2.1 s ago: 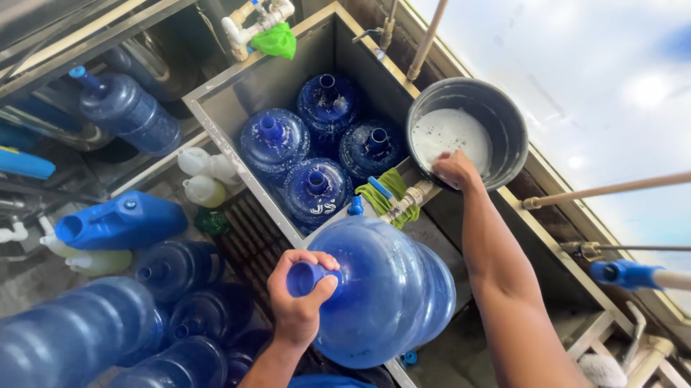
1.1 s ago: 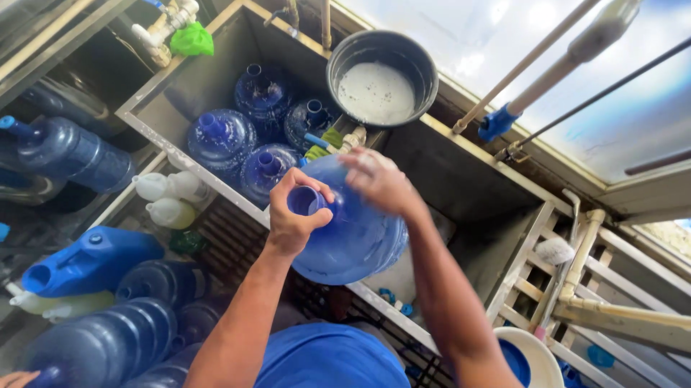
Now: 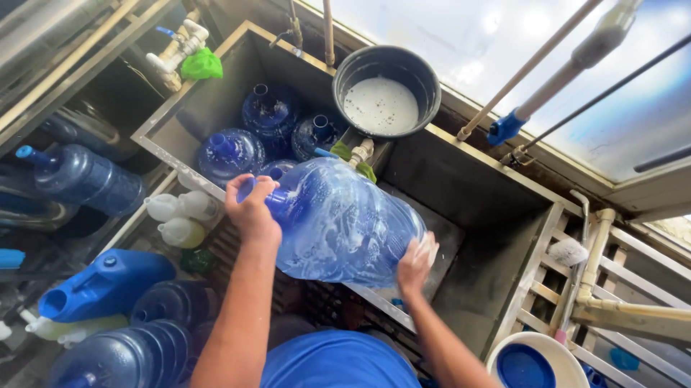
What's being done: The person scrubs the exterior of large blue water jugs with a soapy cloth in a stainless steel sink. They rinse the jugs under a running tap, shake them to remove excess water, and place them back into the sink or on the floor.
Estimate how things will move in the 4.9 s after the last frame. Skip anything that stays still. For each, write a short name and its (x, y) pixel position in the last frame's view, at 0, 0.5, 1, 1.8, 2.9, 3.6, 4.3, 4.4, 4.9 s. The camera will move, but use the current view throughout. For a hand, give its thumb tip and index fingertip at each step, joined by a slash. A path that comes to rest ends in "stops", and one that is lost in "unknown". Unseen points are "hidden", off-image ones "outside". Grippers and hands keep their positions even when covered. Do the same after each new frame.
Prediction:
large blue water jug: (343, 224) (363, 227) (355, 220) (353, 212) (368, 215) (350, 203) (315, 195) (309, 199) (152, 157)
soapy white scrubbing cloth: (428, 250) (389, 162) (390, 228) (391, 211) (377, 165) (345, 170) (405, 229) (406, 215) (304, 156)
left hand: (272, 185)/(252, 177) (350, 207)/(339, 193) (313, 171)/(295, 165) (326, 165)/(307, 156) (367, 191)/(360, 168) (322, 168)/(308, 156) (258, 163)/(240, 144) (230, 209)/(220, 171) outside
right hand: (418, 243)/(426, 236) (379, 169)/(370, 163) (380, 221)/(395, 202) (369, 209)/(392, 183) (363, 183)/(353, 172) (323, 187)/(320, 162) (411, 225)/(397, 232) (417, 211)/(404, 221) (310, 146)/(301, 168)

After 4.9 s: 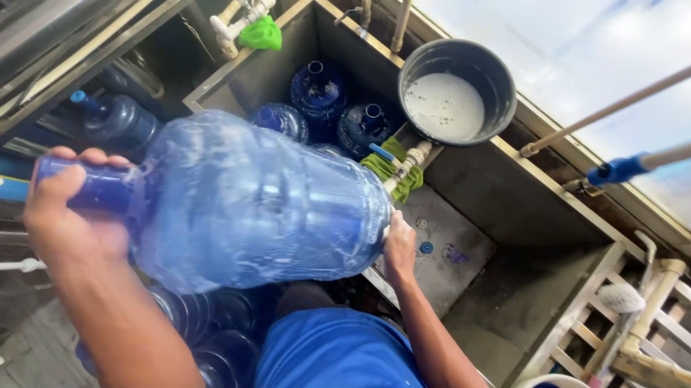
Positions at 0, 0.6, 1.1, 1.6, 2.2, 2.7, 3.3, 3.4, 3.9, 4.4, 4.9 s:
large blue water jug: (254, 203) (278, 82) (296, 114) (284, 108) stops
large blue water jug: (304, 327) (304, 327) (304, 327) (304, 327) (89, 323) (70, 335) (85, 249) (112, 229) (287, 225) (336, 208) (321, 184)
soapy white scrubbing cloth: (391, 221) (349, 195) (372, 220) (268, 160) (69, 293) (64, 299) (390, 87) (403, 92) (371, 109) (357, 151) (334, 149)
left hand: (78, 174)/(69, 158) (192, 17)/(183, 16) (252, 45)/(249, 54) (167, 124)/(172, 123) (85, 331)/(70, 334) (58, 327)/(44, 337) outside outside (162, 136)/(170, 127) (282, 148)/(271, 140) (288, 156)/(272, 143)
right hand: (399, 213)/(385, 232) (363, 183)/(350, 189) (386, 213)/(373, 211) (269, 157)/(265, 149) (50, 307)/(57, 290) (48, 305)/(62, 293) (379, 88)/(391, 87) (393, 90)/(406, 94) (359, 115)/(377, 111) (352, 147)/(346, 148) (335, 154)/(333, 151)

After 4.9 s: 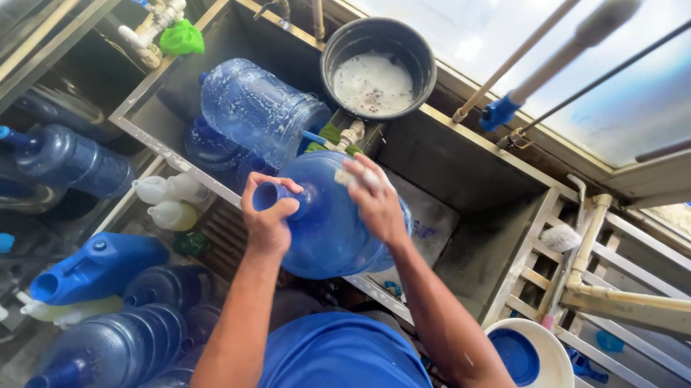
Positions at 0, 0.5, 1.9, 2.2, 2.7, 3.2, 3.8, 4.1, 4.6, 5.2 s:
large blue water jug: (337, 216) (345, 213) (334, 207) (345, 206) (340, 203) (335, 187) (342, 177) (356, 172) (354, 177) (376, 212)
soapy white scrubbing cloth: (351, 177) (379, 193) (423, 232) (371, 183) (424, 233) (369, 139) (360, 169) (381, 127) (374, 201) (373, 196)
left hand: (300, 201)/(277, 188) (273, 172)/(250, 169) (277, 161)/(253, 143) (300, 156)/(286, 149) (275, 162)/(257, 151) (302, 165)/(285, 145) (298, 130)/(276, 123) (330, 160)/(318, 137) (308, 120)/(279, 111) (350, 199)/(344, 177)
right hand: (353, 183)/(350, 180) (376, 201)/(373, 182) (422, 224)/(425, 212) (356, 186)/(365, 162) (421, 227)/(422, 214) (371, 161)/(368, 140) (333, 174)/(352, 146) (375, 143)/(369, 123) (363, 197)/(378, 181) (379, 176)/(381, 165)

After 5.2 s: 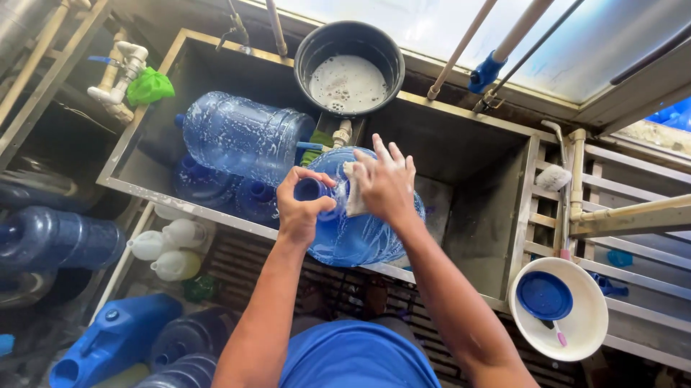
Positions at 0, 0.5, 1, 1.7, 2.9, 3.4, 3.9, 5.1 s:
large blue water jug: (358, 210) (355, 214) (333, 206) (332, 206) (307, 200) (301, 191) (292, 215) (247, 243)
soapy white scrubbing cloth: (356, 189) (345, 182) (416, 208) (363, 143) (387, 182) (378, 210) hidden (278, 78)
blue plastic valve fitting: (485, 73) (485, 73) (485, 73) (485, 73) (485, 73) (485, 73) (485, 73) (402, 15)
left hand: (333, 202)/(320, 184) (333, 219)/(323, 195) (236, 188)/(209, 171) (311, 204)/(286, 186) (196, 166)/(181, 168) (178, 174)/(178, 181) (183, 184)/(171, 193) (244, 191)/(224, 182)
right hand: (355, 168)/(354, 157) (333, 170)/(327, 155) (416, 203)/(414, 189) (359, 158)/(348, 145) (382, 180)/(381, 166) (369, 217)/(380, 193) (365, 195)/(360, 193) outside/(389, 8)

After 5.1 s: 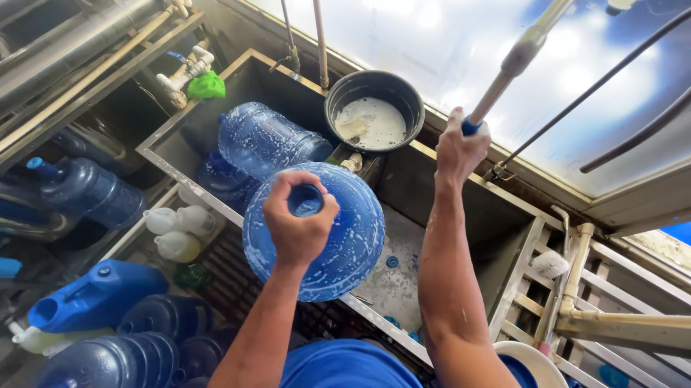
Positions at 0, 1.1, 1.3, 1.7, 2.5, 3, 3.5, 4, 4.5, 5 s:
large blue water jug: (313, 232) (305, 230) (310, 226) (339, 226) (401, 237) (376, 268) (370, 263) (365, 263) (379, 255) (376, 252)
blue plastic valve fitting: (470, 127) (476, 123) (475, 134) (443, 237) (499, 317) (491, 304) (521, 330) stops
left hand: (325, 197)/(319, 184) (323, 195)/(312, 184) (327, 195)/(319, 183) (366, 213)/(353, 188) (430, 233)/(430, 214) (389, 277)/(396, 262) (376, 278)/(386, 265) (368, 280)/(381, 269) (377, 275)/(391, 264) (378, 272)/(390, 260)
right hand: (462, 108)/(458, 122) (453, 129)/(450, 123) (450, 136)/(447, 129) (434, 234)/(436, 236) (487, 307)/(506, 312) (504, 297)/(521, 308) (441, 164)/(440, 176) (436, 175)/(439, 180) (435, 192)/(433, 198) (419, 215)/(418, 222)

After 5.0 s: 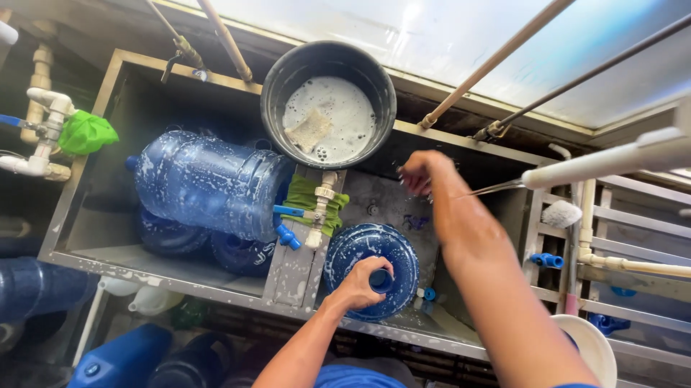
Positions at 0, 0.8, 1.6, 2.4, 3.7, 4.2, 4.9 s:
large blue water jug: (371, 271) (430, 256) (449, 240) (440, 249) (413, 236) (393, 246) (331, 226)
left hand: (383, 295)/(391, 275) (468, 183)/(454, 174) (502, 175)/(481, 153) (449, 252)/(423, 233) (359, 218)/(318, 205) (358, 279)/(320, 273) (136, 288)/(136, 278)
right hand: (404, 179)/(405, 186) (454, 190)/(461, 199) (474, 265)/(452, 263) (477, 257)/(449, 253) (470, 240)/(433, 234) (478, 239)/(435, 231) (431, 198)/(424, 174)

